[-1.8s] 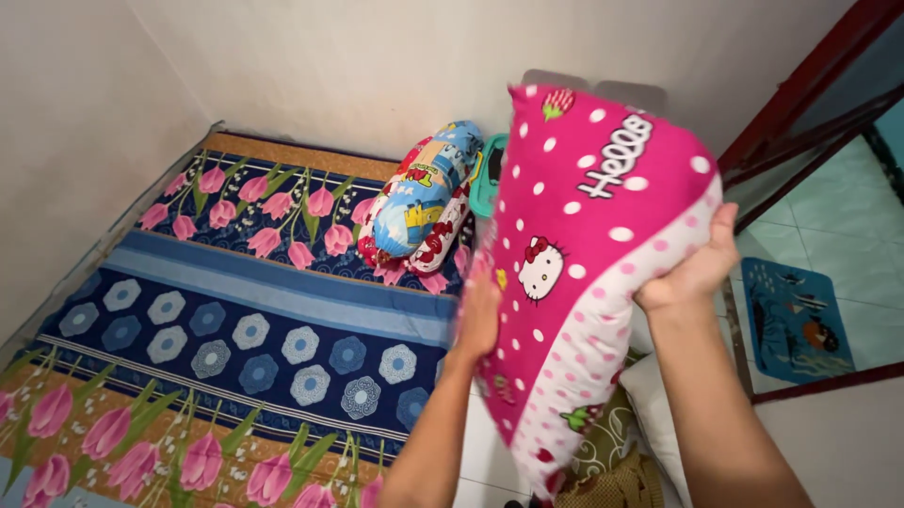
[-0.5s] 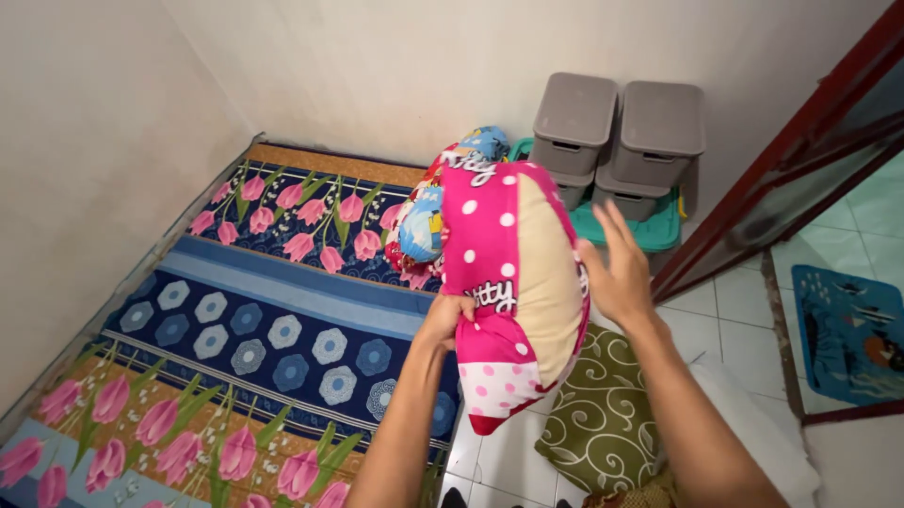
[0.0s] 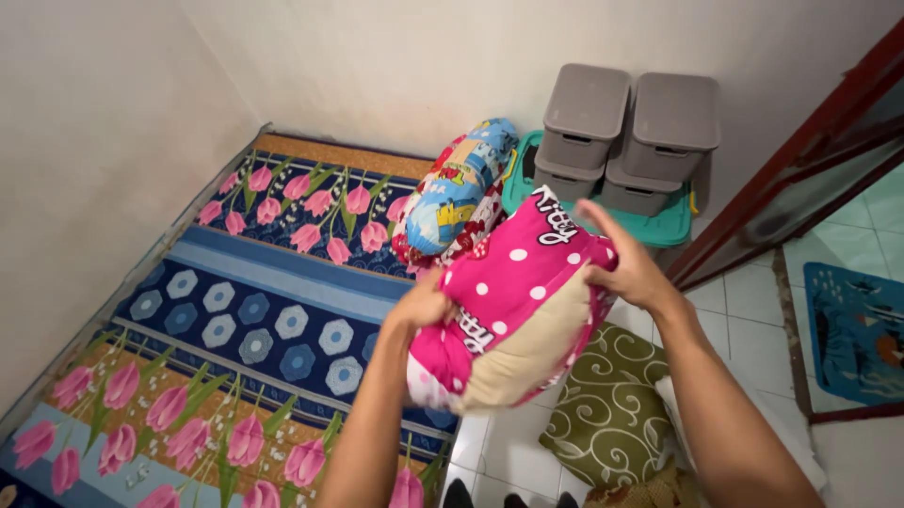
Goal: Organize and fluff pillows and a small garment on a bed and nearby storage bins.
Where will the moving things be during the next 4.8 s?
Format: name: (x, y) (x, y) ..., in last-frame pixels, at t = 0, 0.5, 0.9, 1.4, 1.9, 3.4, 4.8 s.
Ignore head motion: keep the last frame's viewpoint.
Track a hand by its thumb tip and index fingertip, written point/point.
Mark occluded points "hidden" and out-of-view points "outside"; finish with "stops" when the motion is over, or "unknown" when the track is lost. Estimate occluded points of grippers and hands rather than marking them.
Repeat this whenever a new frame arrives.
pink Hello Kitty pillow: (511, 303) (558, 263) (639, 228) (633, 227) (657, 196) (638, 228) (472, 215)
left hand: (448, 307)/(477, 274) (556, 264)/(554, 223) (543, 402)/(538, 356) (627, 308)/(632, 253) (500, 285)/(496, 270) (496, 333)/(494, 327) (412, 214)/(445, 199)
right hand: (587, 266)/(587, 204) (586, 227)/(572, 226) (738, 225)/(696, 191) (764, 224)/(715, 179) (771, 228)/(719, 174) (780, 251)/(718, 204) (490, 329)/(510, 285)

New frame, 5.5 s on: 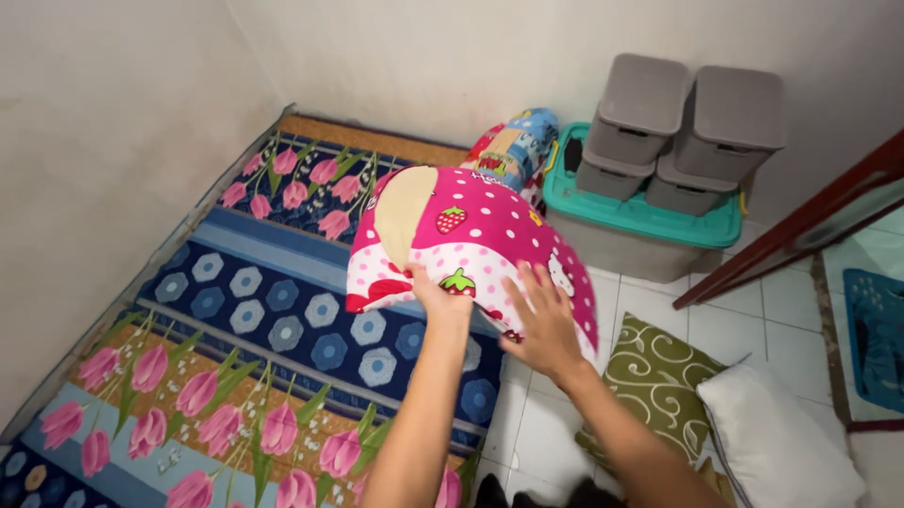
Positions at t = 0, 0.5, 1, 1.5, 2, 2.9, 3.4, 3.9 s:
pink Hello Kitty pillow: (466, 247) (441, 257) (429, 232) (442, 205) (407, 171) (412, 149) stops
left hand: (405, 259)/(432, 236) (386, 246)/(403, 219) (378, 171)/(386, 174) (441, 216)/(460, 237) (413, 166)/(413, 176) (412, 197)/(383, 211) (428, 179)/(411, 183) (484, 111)/(475, 106)
right hand: (503, 338)/(507, 277) (547, 291)/(564, 255) (539, 176)/(540, 166) (448, 110)/(450, 116) (426, 50)/(431, 56) (486, 155)/(490, 162) (486, 145)/(485, 149) (533, 91)/(531, 95)

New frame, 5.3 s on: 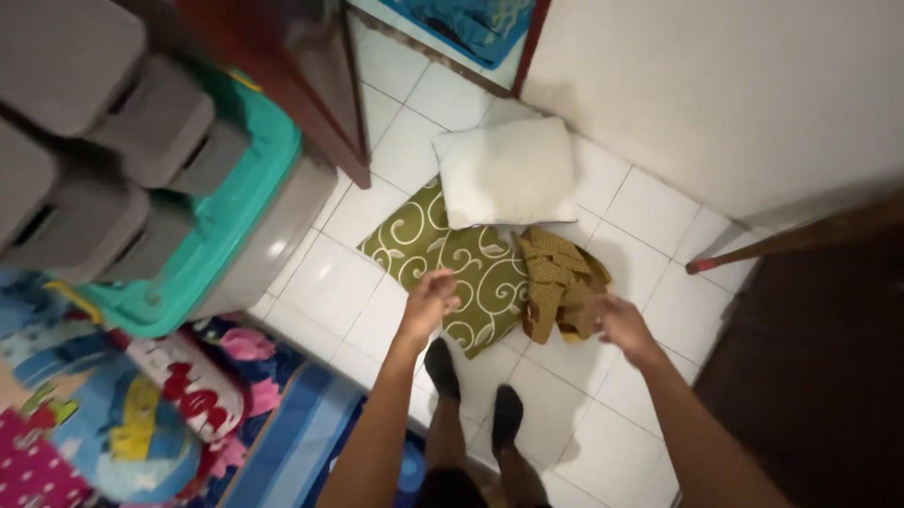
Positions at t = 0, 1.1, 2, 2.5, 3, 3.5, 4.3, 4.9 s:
green pillow with white swirls: (452, 268) (464, 289) (347, 394) outside outside outside outside outside
left hand: (448, 286)/(453, 274) (452, 320)/(453, 337) (300, 366)/(315, 376) outside outside outside outside outside
right hand: (594, 308)/(587, 302) (503, 342)/(517, 314) (450, 409)/(419, 358) outside outside outside outside outside

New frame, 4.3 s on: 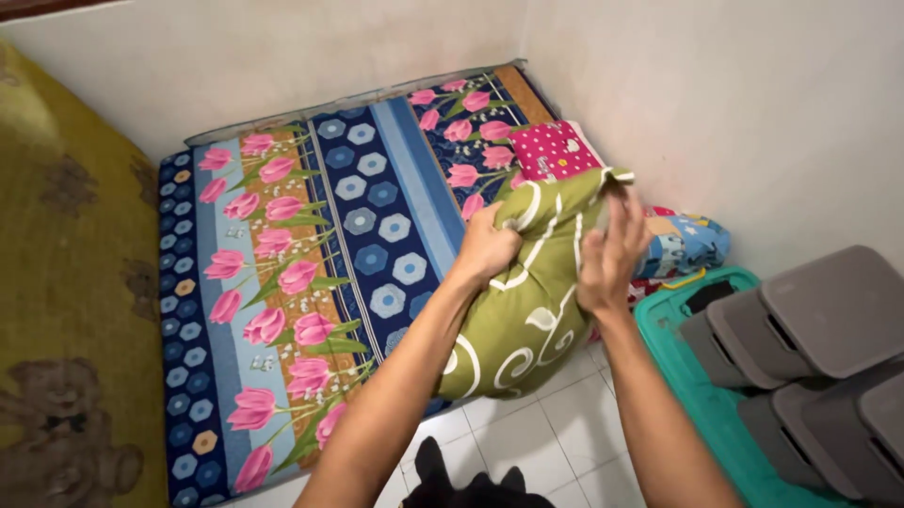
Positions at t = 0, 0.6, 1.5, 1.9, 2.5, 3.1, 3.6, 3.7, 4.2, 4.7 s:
green pillow with white swirls: (530, 289) (467, 266) (534, 214) (541, 235) (552, 239) (588, 209) (580, 175) (577, 195) (628, 200) (625, 224)
left hand: (516, 237)/(531, 213) (513, 211)/(528, 194) (515, 151)/(506, 114) (496, 299)/(480, 274) (499, 151)/(499, 118) (547, 283)/(509, 257) (666, 175)/(650, 106) (658, 233)/(654, 172) (522, 296)/(506, 269) (562, 183)/(553, 171)
right hand: (591, 232)/(611, 195) (525, 262)/(529, 230) (581, 186)/(584, 171) (599, 193)/(585, 186) (620, 209)/(614, 197) (678, 194)/(666, 166) (715, 175)/(712, 139) (710, 175)/(699, 139) (755, 185)/(736, 160) (767, 149)/(815, 133)

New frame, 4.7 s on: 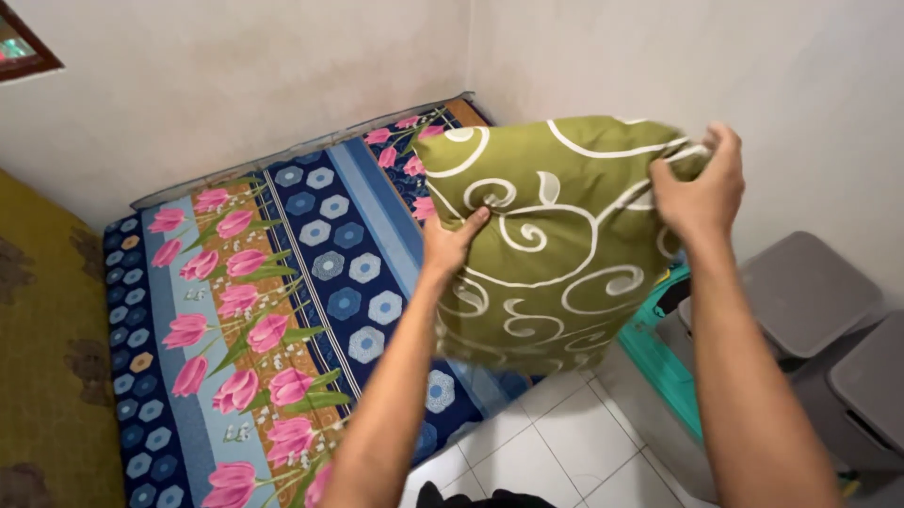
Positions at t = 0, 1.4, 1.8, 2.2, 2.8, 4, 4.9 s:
green pillow with white swirls: (551, 243) (516, 222) (500, 242) (469, 222) (435, 191) (513, 223) (631, 181)
left hand: (486, 212)/(478, 200) (419, 186)/(460, 173) (417, 189)/(451, 174) (415, 193)/(441, 180) (355, 211)/(378, 180) (427, 176)/(441, 172) (434, 249)/(425, 236)
right hand: (661, 158)/(700, 137) (626, 182)/(669, 162) (588, 251)/(592, 234) (498, 220)/(513, 181) (572, 347)/(588, 324) (573, 245)/(583, 227) (682, 190)/(639, 182)

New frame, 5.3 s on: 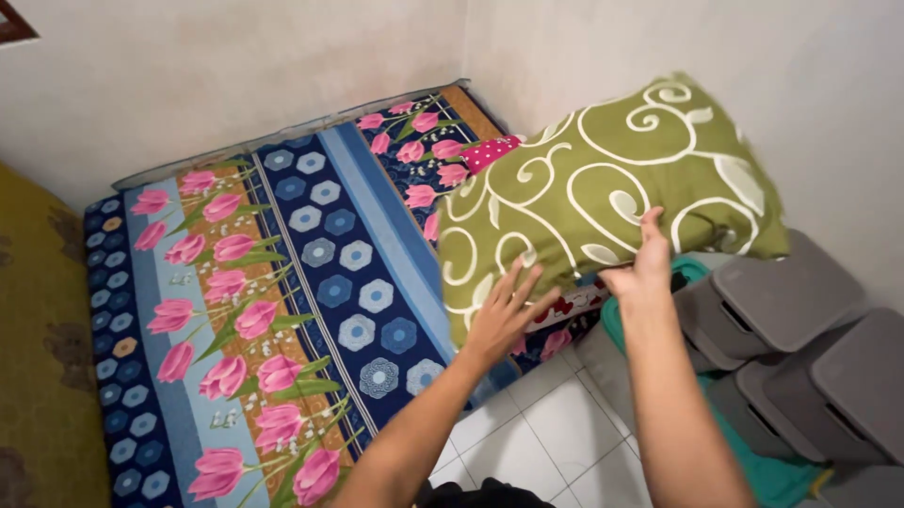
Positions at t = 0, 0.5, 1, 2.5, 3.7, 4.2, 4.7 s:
green pillow with white swirls: (607, 198) (620, 166) (591, 162) (502, 228) (426, 246) (494, 237) (563, 230)
left hand: (520, 311)/(559, 287) (460, 195)/(439, 175) (440, 319)/(433, 331) (416, 275)/(402, 257) (338, 283)/(353, 270) (415, 224)/(422, 209) (511, 210)/(484, 180)
right hand: (660, 207)/(623, 199) (659, 200)/(618, 187) (656, 205)/(621, 188) (549, 240)/(570, 203) (548, 261)/(551, 267) (593, 264)/(572, 273) (614, 269)/(601, 275)

